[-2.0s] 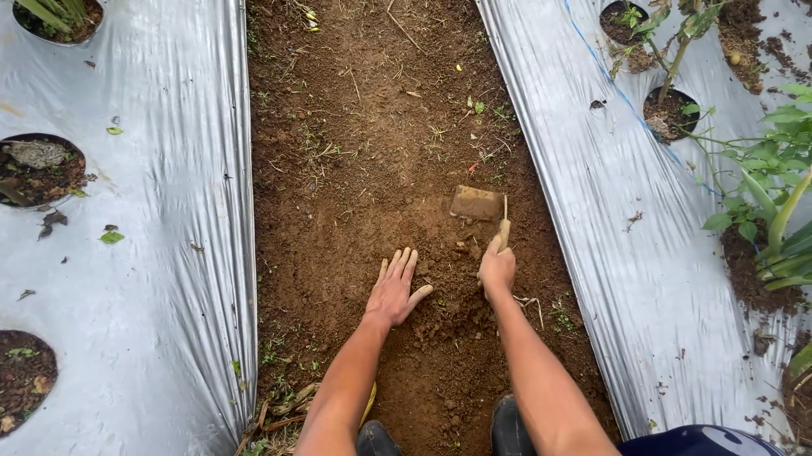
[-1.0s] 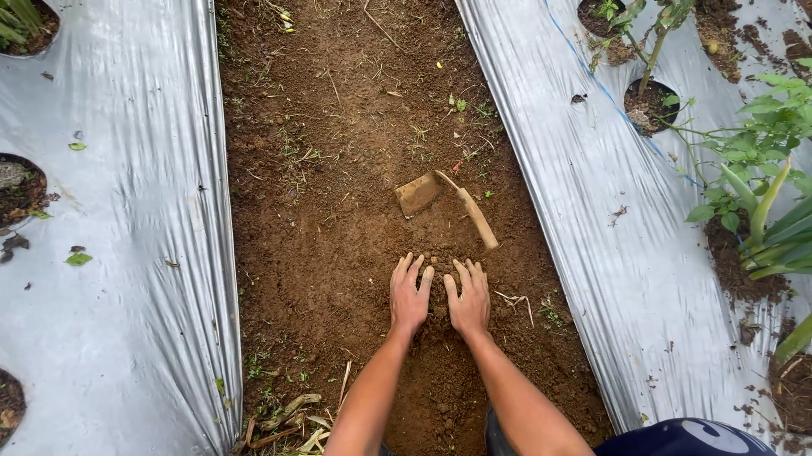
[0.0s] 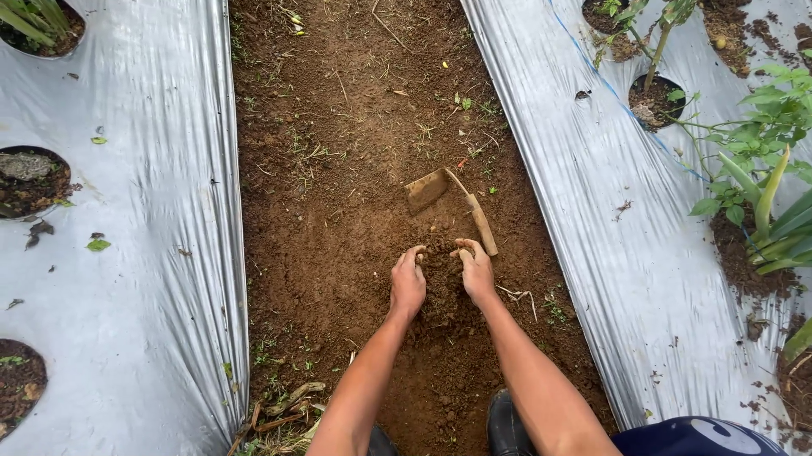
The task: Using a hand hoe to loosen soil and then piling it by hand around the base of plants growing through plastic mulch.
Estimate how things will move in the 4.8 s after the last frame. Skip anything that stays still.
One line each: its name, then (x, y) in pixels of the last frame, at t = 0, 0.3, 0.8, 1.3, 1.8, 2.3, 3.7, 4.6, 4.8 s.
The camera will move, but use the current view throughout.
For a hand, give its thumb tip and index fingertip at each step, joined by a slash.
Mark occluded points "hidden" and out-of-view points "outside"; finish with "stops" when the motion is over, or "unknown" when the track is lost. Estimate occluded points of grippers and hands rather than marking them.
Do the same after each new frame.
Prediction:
left hand: (416, 271)/(423, 251) (450, 280)/(438, 260) (420, 302)/(450, 271) (442, 320)/(412, 294) (415, 278)/(403, 226) (413, 300)/(394, 238) (405, 227)/(404, 242) (409, 241)/(404, 236) (416, 238)/(415, 260)
right hand: (463, 251)/(456, 241) (470, 241)/(463, 265) (471, 234)/(492, 215) (474, 295)/(491, 288) (447, 286)/(485, 264) (432, 250)/(460, 222) (446, 205)/(445, 223) (447, 239)/(444, 228) (449, 231)/(447, 234)

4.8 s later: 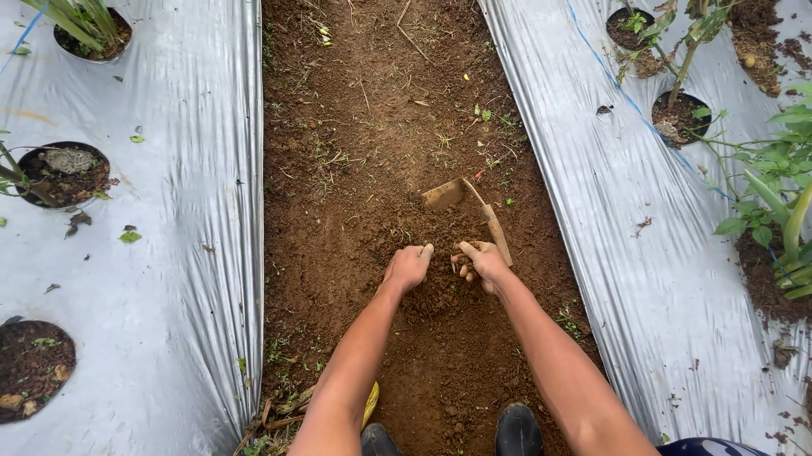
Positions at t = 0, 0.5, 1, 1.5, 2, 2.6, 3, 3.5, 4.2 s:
left hand: (428, 249)/(427, 270) (441, 236)/(427, 224) (439, 225)/(417, 224) (462, 151)/(457, 151) (551, 133)/(544, 151) (693, 66)/(672, 73) (699, 108)/(695, 95) (680, 107)/(675, 94) (667, 130)/(675, 116)
right hand: (462, 243)/(460, 246) (461, 240)/(455, 233) (470, 249)/(470, 222) (439, 235)/(437, 217) (489, 194)/(469, 207) (669, 83)/(648, 97) (710, 78)/(711, 93) (700, 74)/(696, 90) (710, 65)/(705, 66)

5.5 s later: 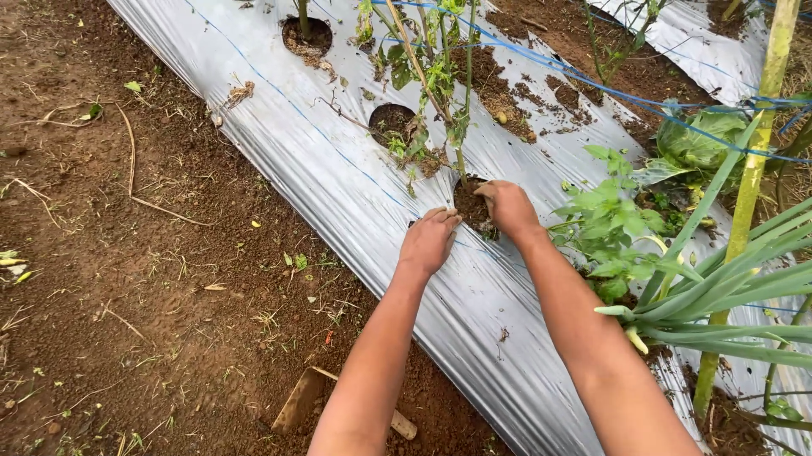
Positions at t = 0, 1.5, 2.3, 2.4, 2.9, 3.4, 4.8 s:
leafy green chili seedling: (609, 222) (609, 222) (609, 222) (609, 222) (609, 222) (609, 222) (542, 138)
left hand: (455, 234)/(459, 222) (436, 250)/(428, 234) (498, 189)/(491, 185) (493, 196)/(484, 185) (507, 221)/(504, 198) (504, 213)/(501, 192) (502, 196)/(492, 180)
right hand: (484, 194)/(474, 192) outside (513, 167)/(511, 168) (507, 157)/(510, 156) (496, 172)/(496, 164) (523, 160)/(519, 157) (491, 219)/(501, 213)

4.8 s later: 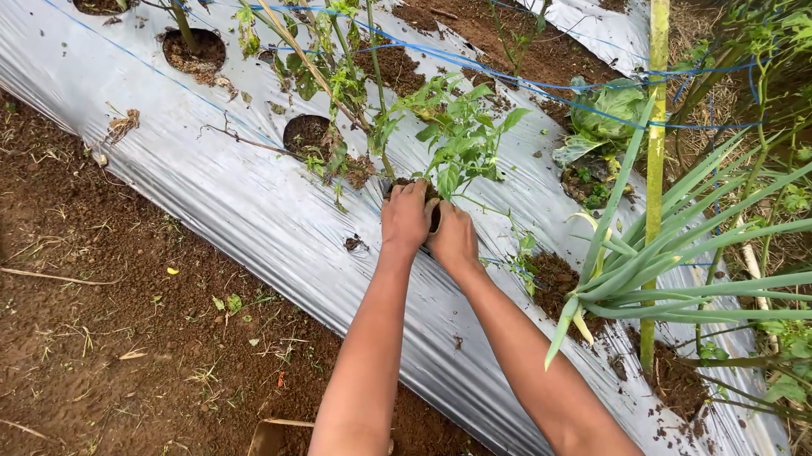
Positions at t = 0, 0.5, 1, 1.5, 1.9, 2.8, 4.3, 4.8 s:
leafy green chili seedling: (463, 139) (460, 143) (479, 144) (469, 149) (479, 148) (478, 157) stops
left hand: (436, 201)/(423, 186) (434, 201)/(423, 186) (434, 203)/(425, 190) (422, 217)/(412, 197) (423, 216)/(417, 203) (413, 237)/(412, 219) (401, 192)/(399, 188) (398, 219)/(394, 202)
right hand: (428, 227)/(437, 219) (443, 210)/(456, 197) (448, 216)/(443, 211) (440, 224)/(451, 214) (434, 219)/(442, 212) (431, 231)/(432, 222) (449, 215)/(444, 208) (432, 220)/(428, 214)

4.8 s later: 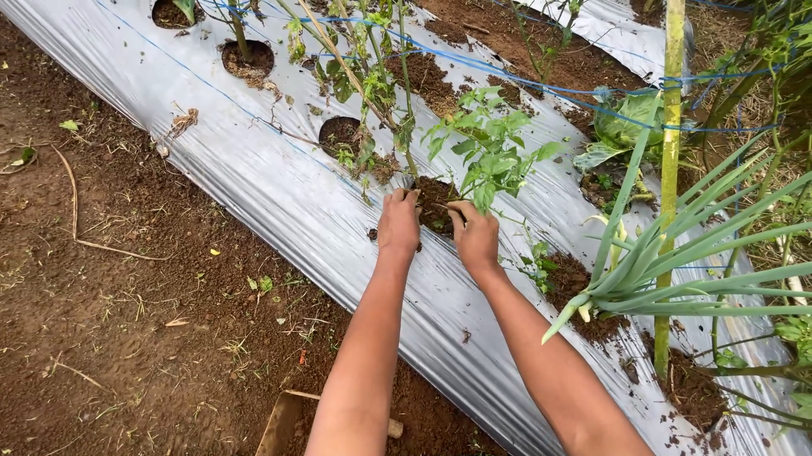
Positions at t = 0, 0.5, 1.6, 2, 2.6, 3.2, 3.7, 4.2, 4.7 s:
left hand: (419, 211)/(416, 195) (412, 191)/(411, 188) unknown
right hand: (451, 212)/(447, 206) (439, 225)/(434, 219) (310, 438)/(302, 423) outside (319, 372)/(302, 375) (475, 195)/(463, 202) (488, 185)/(481, 191) (492, 190)/(482, 193) (489, 194)/(481, 195)

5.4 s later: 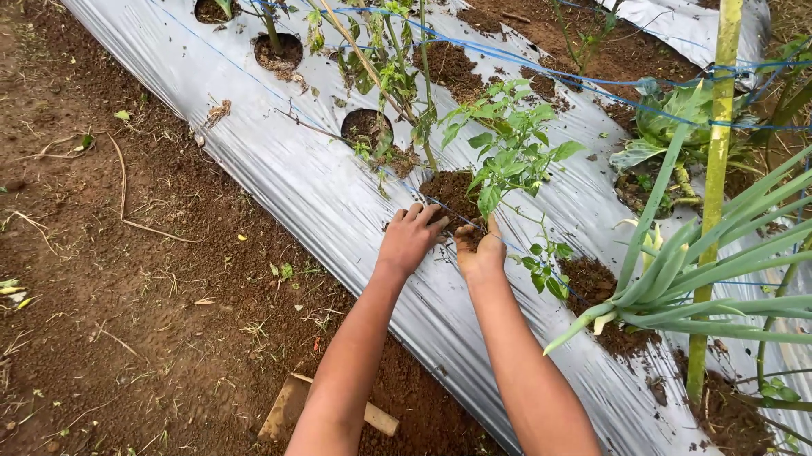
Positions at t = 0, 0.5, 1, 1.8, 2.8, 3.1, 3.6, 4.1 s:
small hand hoe with wooden handle: (294, 399) (294, 399) (294, 399) (294, 399) (272, 386) (232, 434) (182, 434) outside
left hand: (442, 241)/(444, 226) (439, 225)/(439, 223) (444, 227)/(443, 222) (324, 313)/(318, 307) outside outside outside outside
right hand: (489, 217)/(478, 219) (458, 201)/(456, 207) (464, 194)/(460, 199) (328, 285)/(321, 294) (286, 401)/(293, 406) (251, 439)/(262, 441) (205, 441)/(208, 449) outside

